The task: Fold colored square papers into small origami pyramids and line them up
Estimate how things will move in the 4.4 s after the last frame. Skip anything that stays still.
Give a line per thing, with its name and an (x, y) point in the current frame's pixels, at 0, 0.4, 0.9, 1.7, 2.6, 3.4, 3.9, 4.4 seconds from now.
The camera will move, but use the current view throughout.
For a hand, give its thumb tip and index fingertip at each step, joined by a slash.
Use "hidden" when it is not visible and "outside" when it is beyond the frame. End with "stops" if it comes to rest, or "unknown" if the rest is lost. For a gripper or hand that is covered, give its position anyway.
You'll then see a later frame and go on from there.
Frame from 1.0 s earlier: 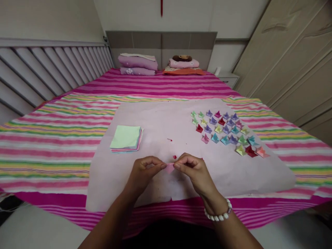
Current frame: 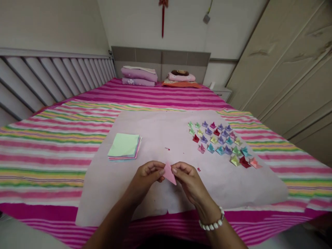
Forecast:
pink origami paper: (169, 174) (170, 168) (169, 163) (170, 165) (172, 165) (169, 166) (169, 170) (169, 173)
left hand: (165, 170)/(166, 167) (169, 164)/(168, 164) (169, 165)/(171, 158) (169, 166)/(171, 166) (169, 164)/(168, 156) (168, 170)/(166, 164) (170, 173)/(165, 171) (170, 174)/(169, 171)
right hand: (171, 168)/(171, 171) (169, 167)/(170, 165) (172, 163)/(170, 162) (169, 171)/(169, 165) (168, 169)/(172, 178) (168, 172)/(171, 161) (169, 173)/(174, 169) (169, 173)/(169, 171)

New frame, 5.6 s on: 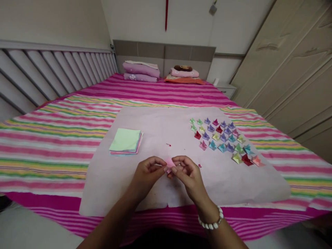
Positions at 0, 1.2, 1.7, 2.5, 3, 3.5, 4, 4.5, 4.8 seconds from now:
left hand: (170, 168)/(167, 166) (167, 165)/(159, 167) (169, 168)/(173, 162) (167, 169)/(172, 173) (168, 168)/(170, 173) (170, 163)/(169, 171) (166, 160)/(166, 162) (168, 164)/(171, 165) (166, 159)/(166, 161)
right hand: (172, 167)/(172, 161) (170, 166)/(171, 167) (169, 171)/(172, 169) (170, 170)/(172, 161) (170, 169)/(173, 171) (173, 164)/(174, 168) (173, 163)/(176, 168) (172, 160)/(174, 167) (172, 157)/(173, 164)

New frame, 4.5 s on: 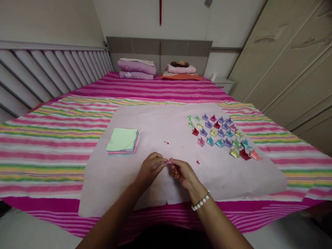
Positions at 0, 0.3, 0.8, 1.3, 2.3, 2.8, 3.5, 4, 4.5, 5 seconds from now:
right hand: (170, 159)/(172, 165) (170, 155)/(171, 162) (168, 160)/(166, 161) (169, 159)/(168, 161) (172, 161)/(170, 161) (171, 160)/(170, 162) (172, 162)/(169, 163) (172, 164)/(167, 160) stops

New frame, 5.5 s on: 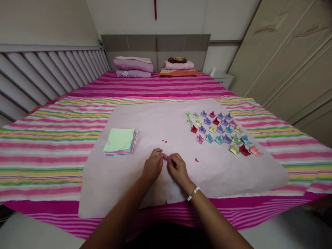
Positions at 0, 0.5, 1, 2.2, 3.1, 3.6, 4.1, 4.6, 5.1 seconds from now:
pink origami paper: (165, 158) (165, 157) (164, 157) (164, 158) (221, 150) (223, 149) stops
left hand: (161, 158)/(166, 158) (159, 159)/(164, 156) (160, 158)/(162, 156) (163, 158)/(166, 159) (161, 168)/(163, 165) (160, 172)/(163, 170) (163, 172)/(166, 170) stops
right hand: (171, 161)/(166, 162) (171, 161)/(166, 162) (170, 161)/(166, 161) (169, 162)/(165, 164) (227, 153)/(222, 152) (227, 152)/(225, 149) (224, 151)/(225, 145) (224, 150)/(222, 145) (225, 149)/(222, 148)

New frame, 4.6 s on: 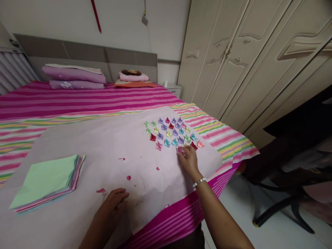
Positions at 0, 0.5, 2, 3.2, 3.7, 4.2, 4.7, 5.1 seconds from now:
light green paper sheet: (47, 180) (47, 180) (47, 180) (52, 179) (52, 178) (27, 181) (85, 188) (109, 191)
left hand: (124, 200)/(128, 196) (123, 201)/(128, 197) (67, 192)/(58, 179) (64, 193)/(61, 181) (61, 192)/(63, 181) (15, 197)/(36, 194) (88, 208)/(102, 194) (79, 214)/(78, 200)
right hand: (180, 152)/(179, 148) (180, 151)/(179, 150) (86, 195)/(78, 185) (82, 193)/(73, 183) (80, 194)/(73, 183) (77, 195)/(73, 182) (104, 174)/(89, 183) (119, 178)/(117, 177)

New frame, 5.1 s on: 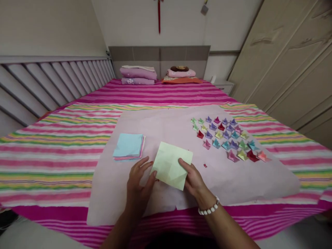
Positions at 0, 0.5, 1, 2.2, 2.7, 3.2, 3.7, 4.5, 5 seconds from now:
light green paper sheet: (172, 165) (173, 177) (169, 177) (171, 175) (173, 182) (164, 175) (165, 174) (167, 168) (169, 169)
left hand: (153, 173)/(153, 163) (169, 174)/(168, 164) (163, 171)/(165, 168) (165, 176)/(169, 171) (168, 175)/(169, 178) (161, 166)/(162, 170) (161, 170)/(159, 172) (166, 176)/(165, 175) (167, 177)/(168, 175)
right hand: (178, 159)/(173, 158) (171, 167)/(170, 165) (173, 172)/(170, 164) (174, 173)/(173, 163) (179, 160)/(173, 158) (177, 182)/(171, 172) (175, 186)/(169, 185) (174, 169)/(179, 171) (171, 173)/(173, 172)

